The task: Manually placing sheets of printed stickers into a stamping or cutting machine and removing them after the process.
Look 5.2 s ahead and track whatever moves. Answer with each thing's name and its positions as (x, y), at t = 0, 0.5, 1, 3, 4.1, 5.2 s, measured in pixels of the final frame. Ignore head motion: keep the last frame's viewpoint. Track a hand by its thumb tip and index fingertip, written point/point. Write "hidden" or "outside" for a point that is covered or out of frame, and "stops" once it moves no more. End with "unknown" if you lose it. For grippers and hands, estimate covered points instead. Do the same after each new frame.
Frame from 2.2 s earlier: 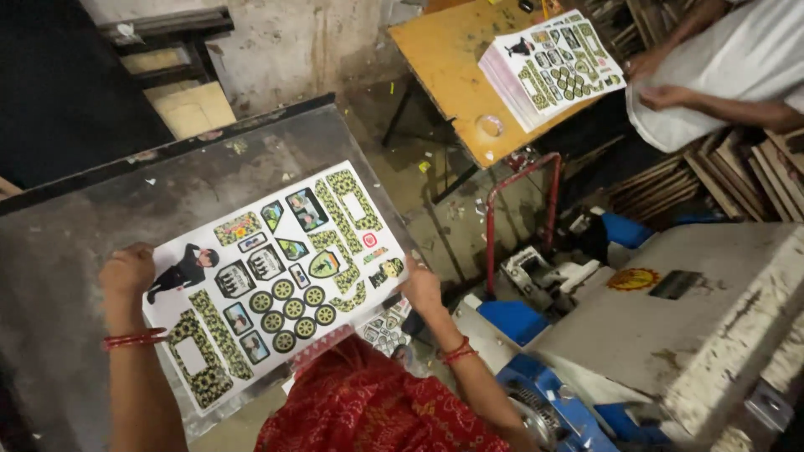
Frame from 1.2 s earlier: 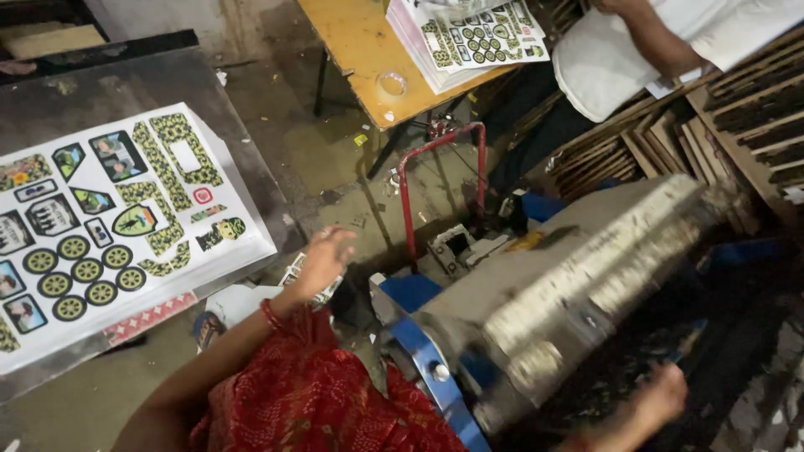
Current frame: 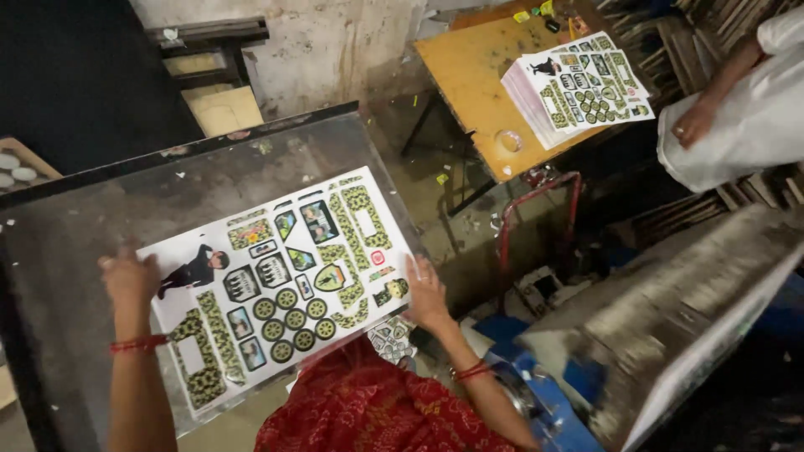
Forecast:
printed sticker sheet: (279, 286) (267, 292) (335, 275) hidden hidden hidden
printed sticker sheet: hidden hidden hidden (396, 289) (323, 297) hidden
printed sticker sheet: hidden hidden hidden hidden (652, 300) (294, 279)
left hand: (148, 257)/(125, 245) (179, 244)/(162, 241) (459, 278)/(461, 260) (296, 242)/(290, 234) (543, 314)/(544, 309) (168, 239)/(165, 240)
right hand: (392, 316)/(404, 254) (405, 307)/(420, 276) (647, 404)/(626, 400) (458, 333)/(457, 328) (590, 317)/(605, 313) (413, 301)/(427, 256)

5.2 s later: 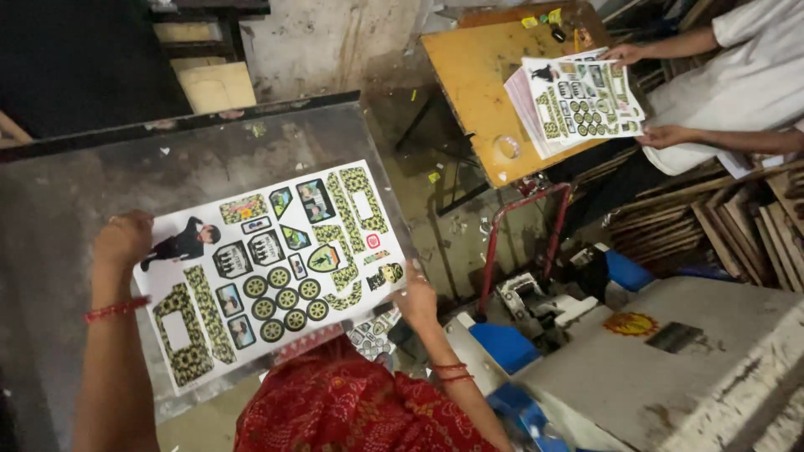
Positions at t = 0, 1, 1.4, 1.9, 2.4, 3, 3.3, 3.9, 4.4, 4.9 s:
printed sticker sheet: (274, 270) (258, 273) (258, 273) (258, 273) (258, 273) (258, 273) (258, 273) (258, 273) hidden hidden
printed sticker sheet: (583, 97) (583, 97) (583, 97) (583, 97) hidden hidden hidden (643, 346) (299, 322) (270, 298)
left hand: (144, 220)/(141, 221) (121, 231)/(120, 233) (125, 233)/(123, 236) (127, 235)/(126, 241) (130, 241)/(125, 246) (177, 252)/(152, 244) (391, 269)/(387, 260) (506, 324)/(505, 319) (178, 309)/(167, 306) (143, 249)/(143, 240)
right hand: (391, 298)/(408, 255) (367, 259)/(380, 259) (371, 258)/(379, 266) (373, 257)/(381, 264) (381, 265)/(384, 264) (458, 367)/(458, 363) (565, 407)/(554, 407) (547, 339)/(565, 326) (384, 341)/(384, 318) (386, 323)/(405, 279)

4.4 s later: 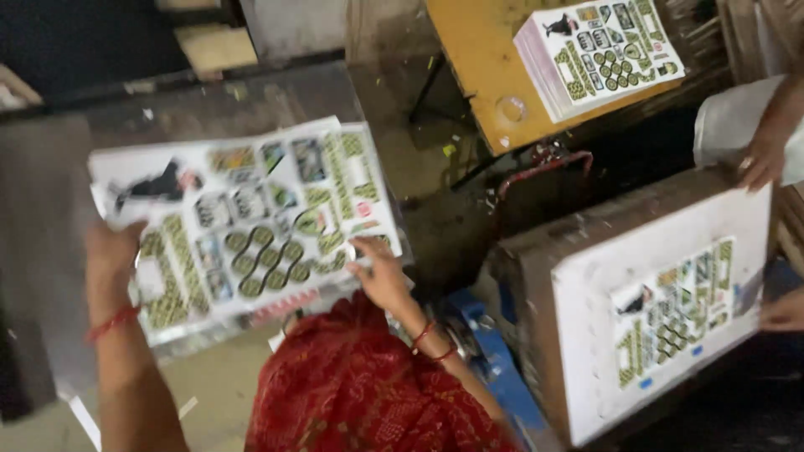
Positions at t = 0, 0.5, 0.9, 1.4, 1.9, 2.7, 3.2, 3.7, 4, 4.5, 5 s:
printed sticker sheet: (251, 226) (227, 205) (234, 210) (284, 233) (284, 233) hidden hidden hidden hidden hidden hidden
printed sticker sheet: (675, 314) hidden hidden hidden (608, 280) (230, 216) (247, 221) (240, 220) (240, 220) (240, 220) hidden
printed sticker sheet: (607, 48) (607, 48) (607, 48) (607, 48) (607, 48) hidden hidden hidden hidden (505, 234) (241, 214)
left hand: (152, 218)/(143, 215) (123, 159)/(125, 152) (154, 161)/(140, 154) (413, 233)/(412, 218) (506, 285)/(509, 271) (94, 177)/(62, 160) (125, 167)/(130, 169) (414, 235)/(415, 216) (475, 284)/(478, 269) (415, 235)/(410, 230) (122, 187)/(107, 185)
right hand: (352, 264)/(354, 242) (364, 254)/(386, 210) (379, 259)/(402, 230) (731, 445)/(713, 429) (538, 283)/(547, 275) (342, 252)/(362, 204) (376, 259)/(398, 223) (624, 397)/(620, 390) outside/(754, 447) (454, 290)/(466, 271) (333, 262)/(343, 230)

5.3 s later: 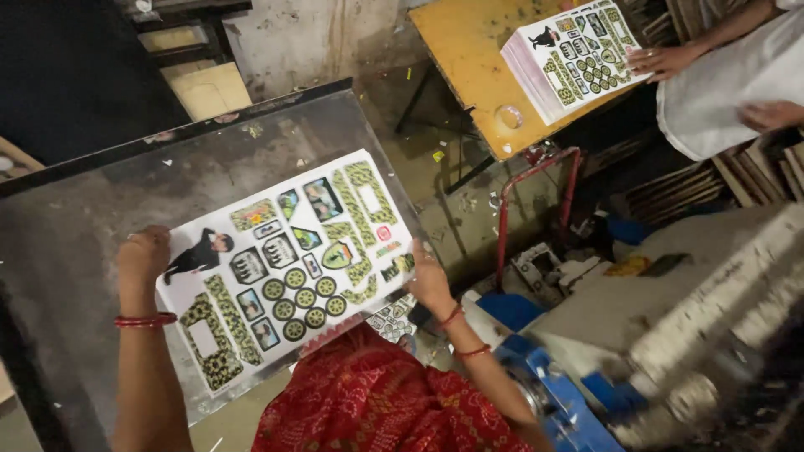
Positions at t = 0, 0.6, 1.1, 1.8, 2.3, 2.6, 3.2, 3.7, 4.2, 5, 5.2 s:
printed sticker sheet: (289, 266) (250, 272) (250, 272) (250, 272) hidden hidden hidden hidden hidden hidden hidden
printed sticker sheet: hidden hidden hidden (402, 210) (295, 287) (302, 280) (284, 296) (284, 296) (284, 296) hidden hidden
printed sticker sheet: (584, 53) (584, 53) (584, 53) (584, 53) (584, 53) (584, 53) (584, 53) (584, 53) (475, 247) (308, 292) (306, 298)
left hand: (160, 230)/(158, 226) (317, 238)/(302, 223) (492, 279)/(491, 264) (301, 218)/(293, 223) unknown
right hand: (405, 281)/(419, 236) (463, 314)/(468, 300) outside (466, 277)/(465, 260) (409, 314)/(422, 253) (417, 308)/(432, 275) (587, 341)/(586, 346) (753, 374)/(755, 372) (480, 328)/(487, 299) (428, 305)/(439, 261) (434, 312)/(449, 269)

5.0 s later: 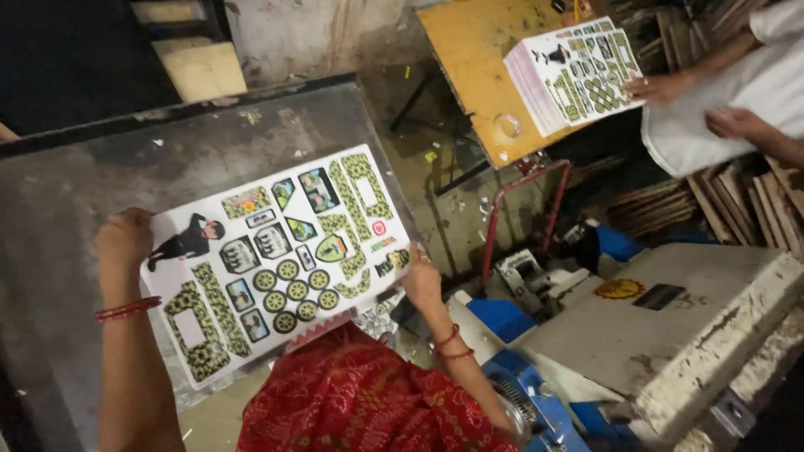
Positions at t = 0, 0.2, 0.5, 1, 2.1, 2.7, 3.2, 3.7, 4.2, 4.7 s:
printed sticker sheet: (584, 73) (584, 73) (584, 73) (584, 73) (584, 73) hidden hidden (726, 355) (425, 230) (289, 270)
left hand: (145, 218)/(150, 217) (142, 225)/(149, 230) (313, 224)/(306, 207) (466, 260)/(462, 244) (149, 237)/(133, 228) (154, 219)/(148, 213) (430, 258)/(429, 241) (527, 302)/(526, 289) (322, 210)/(307, 215) (146, 253)/(116, 234)
right hand: (399, 282)/(413, 239) (404, 288)/(422, 247) (457, 313)/(463, 305) outside (366, 287)/(375, 246) (407, 288)/(427, 249) (567, 346)/(554, 353) (694, 341)/(681, 344) (467, 300)/(468, 284) (405, 296)/(423, 237)

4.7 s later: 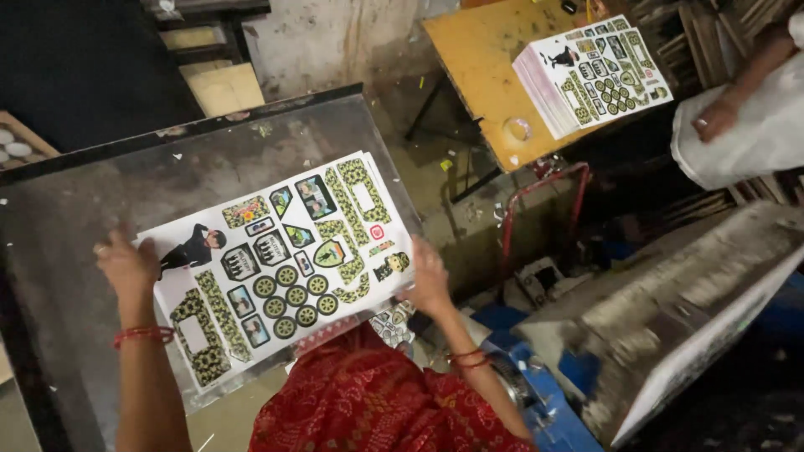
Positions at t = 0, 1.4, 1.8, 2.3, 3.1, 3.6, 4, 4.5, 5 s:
printed sticker sheet: (612, 78) (612, 78) (511, 253) (281, 262) (266, 264) stops
left hand: (146, 242)/(118, 223) (518, 314)/(521, 303) (451, 273)/(443, 269) (173, 243)/(159, 243) (155, 219)/(150, 226) (152, 211)/(145, 216) (153, 208)/(144, 220) (151, 213)/(146, 225) (148, 223)/(141, 233)
right hand: (397, 294)/(417, 235) (724, 399)/(707, 391) (506, 318)/(516, 299) (377, 294)/(390, 255) (380, 246)/(402, 235) (378, 244)/(396, 233) (377, 241)/(394, 232) (379, 244)/(395, 235) (386, 252)/(396, 240)

